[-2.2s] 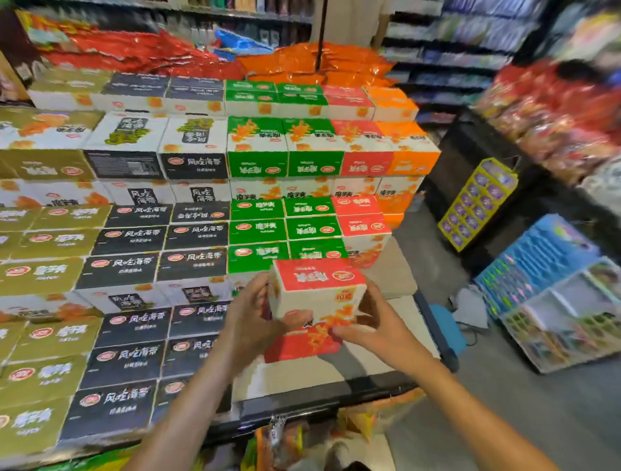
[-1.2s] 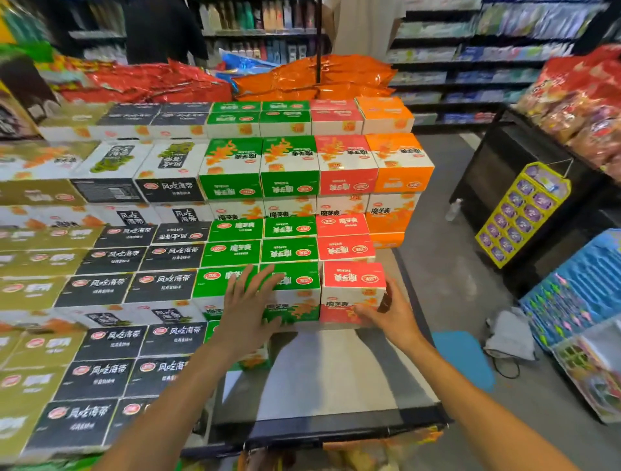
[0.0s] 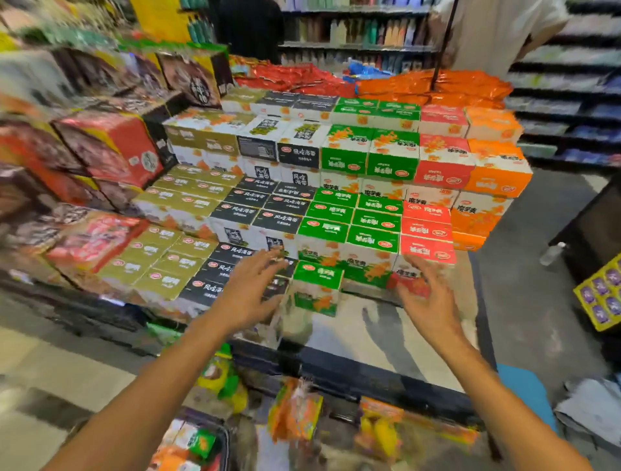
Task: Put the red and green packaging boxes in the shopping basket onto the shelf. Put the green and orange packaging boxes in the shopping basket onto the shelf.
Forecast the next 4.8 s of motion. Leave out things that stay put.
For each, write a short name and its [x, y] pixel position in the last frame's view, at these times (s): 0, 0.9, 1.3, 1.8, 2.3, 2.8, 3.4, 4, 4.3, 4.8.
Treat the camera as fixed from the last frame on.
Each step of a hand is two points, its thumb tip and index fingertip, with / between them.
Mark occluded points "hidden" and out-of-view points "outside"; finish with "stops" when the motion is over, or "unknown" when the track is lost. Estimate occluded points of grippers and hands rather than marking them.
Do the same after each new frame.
orange and white snack box: hidden outside outside outside outside outside [168, 467] [168, 467] [158, 456] [108, 449]
left hand: [283, 297]/[285, 266] outside outside outside outside outside outside/[149, 466] outside/[142, 460] outside outside
right hand: [396, 286]/[405, 256] outside [127, 455]/[134, 434] outside/[169, 451] outside/[164, 453] outside/[168, 451] outside/[170, 450] outside/[170, 449] outside/[161, 441] [98, 470]/[118, 431]

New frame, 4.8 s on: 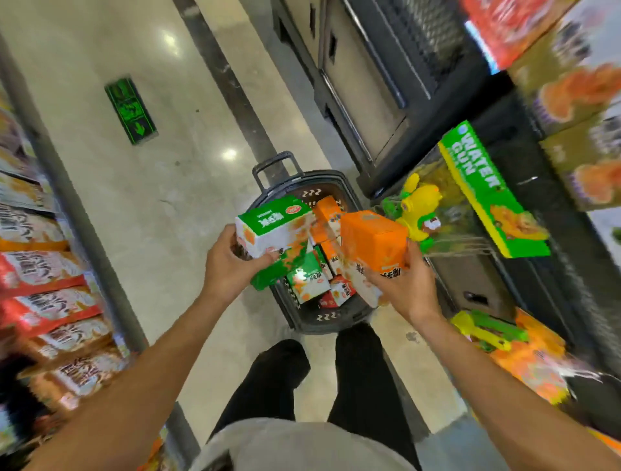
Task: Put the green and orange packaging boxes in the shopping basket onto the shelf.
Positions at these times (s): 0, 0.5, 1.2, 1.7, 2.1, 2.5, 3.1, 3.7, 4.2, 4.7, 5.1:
green and white snack box: [277, 238] [322, 279] outside outside outside outside outside outside outside stops
orange and white snack box: [373, 253] [572, 456] outside outside outside outside outside outside hidden hidden hidden
left hand: [276, 259]/[254, 241] [321, 332]/[299, 289] outside outside outside outside outside outside unknown
right hand: [363, 272]/[389, 242] outside outside unknown

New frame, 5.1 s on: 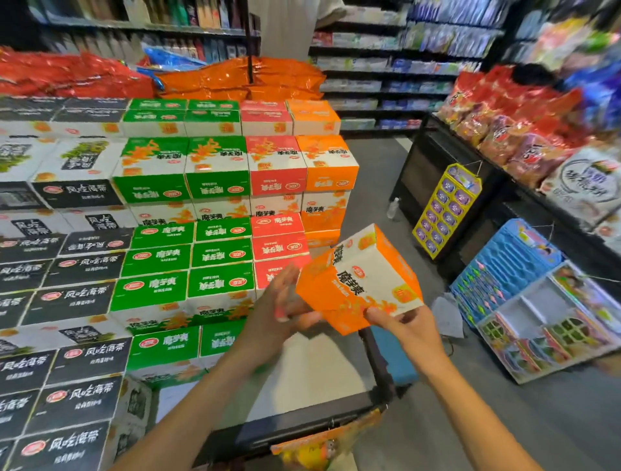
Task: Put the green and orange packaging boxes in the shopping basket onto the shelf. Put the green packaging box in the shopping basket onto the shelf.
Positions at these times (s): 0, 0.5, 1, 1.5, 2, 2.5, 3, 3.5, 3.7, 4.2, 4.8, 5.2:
orange and white snack box: [359, 280] [338, 235] [326, 239] [323, 236] [328, 234] stops
left hand: [322, 316]/[305, 269] [306, 265]/[294, 246] [305, 268]/[294, 242] [304, 266]/[294, 243] [237, 363]/[211, 324] unknown
right hand: [370, 315]/[376, 293] [352, 250]/[357, 226] [333, 251]/[341, 235] [327, 244]/[333, 234] [313, 283]/[308, 252] outside outside outside outside outside outside outside

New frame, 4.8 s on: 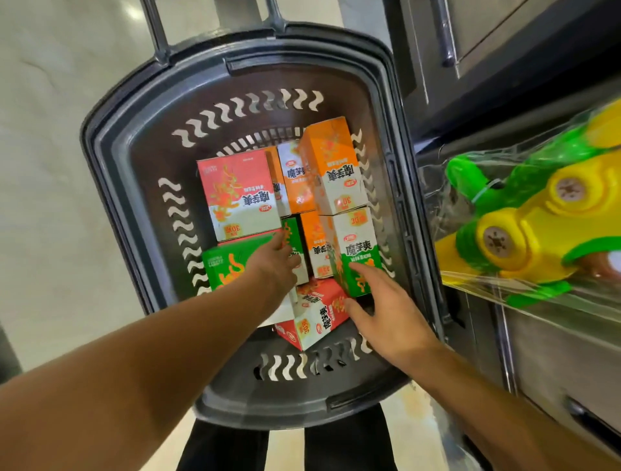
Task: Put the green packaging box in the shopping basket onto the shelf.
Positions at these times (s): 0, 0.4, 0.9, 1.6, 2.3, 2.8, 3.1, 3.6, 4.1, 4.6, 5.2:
green and white snack box: [247, 275] [242, 279] [243, 263] [159, 226] hidden hidden hidden hidden hidden hidden hidden
green and white snack box: [354, 251] [353, 250] [339, 249] [358, 265] hidden hidden hidden hidden hidden hidden hidden
left hand: [263, 294]/[293, 274] [266, 292]/[296, 266] [229, 277]/[246, 225] [168, 296]/[138, 215] unknown
right hand: [347, 297]/[351, 257] [339, 292]/[365, 237] [316, 279]/[370, 239] [337, 294]/[377, 274] unknown

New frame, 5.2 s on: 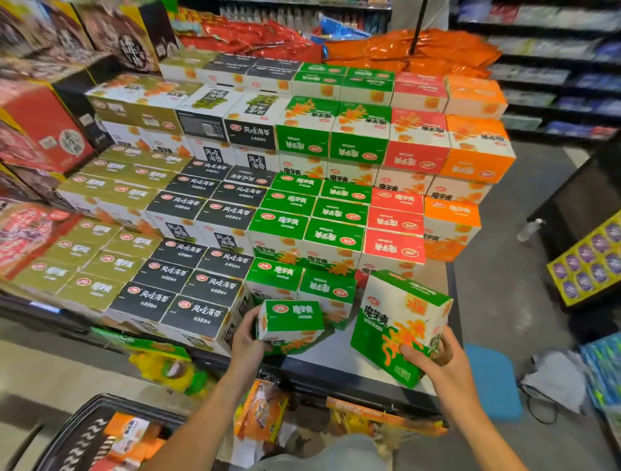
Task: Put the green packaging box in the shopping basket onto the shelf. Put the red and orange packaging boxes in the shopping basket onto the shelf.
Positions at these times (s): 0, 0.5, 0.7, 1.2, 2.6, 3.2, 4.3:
green and white snack box: [290, 325] [268, 323] [268, 315] [268, 311] [264, 308] [264, 308] hidden
green and white snack box: [400, 326] [386, 338] [383, 340] [329, 337] [319, 322] [322, 324] hidden
left hand: [270, 351]/[270, 308] [278, 337]/[275, 333] [275, 317]/[273, 318] [275, 323]/[267, 321] [290, 346]/[259, 316] [255, 385]/[247, 351] outside
right hand: [408, 356]/[417, 323] [385, 368]/[403, 340] [384, 373]/[399, 341] [341, 376]/[343, 337] [316, 342]/[320, 324] [346, 383]/[340, 369] outside

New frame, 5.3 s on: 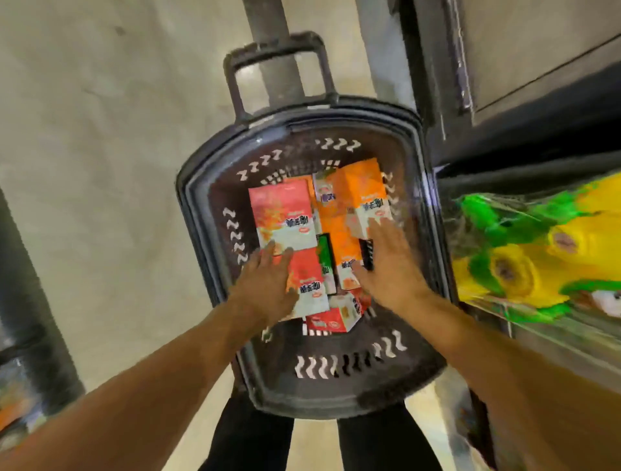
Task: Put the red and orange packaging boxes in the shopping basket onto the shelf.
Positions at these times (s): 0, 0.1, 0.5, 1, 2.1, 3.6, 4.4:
red and white snack box: [283, 216] [283, 216] [283, 215] [284, 217] [263, 223] hidden hidden
orange and white snack box: [365, 196] [365, 196] [356, 192] [344, 203] [403, 234] hidden hidden
left hand: [297, 285]/[287, 242] [301, 271]/[281, 234] [291, 228]/[252, 216] [301, 226]/[274, 222] [270, 269]/[215, 247] unknown
right hand: [351, 260]/[373, 216] [344, 239]/[374, 197] [335, 210]/[381, 184] [329, 227]/[355, 196] [389, 273]/[426, 231] unknown

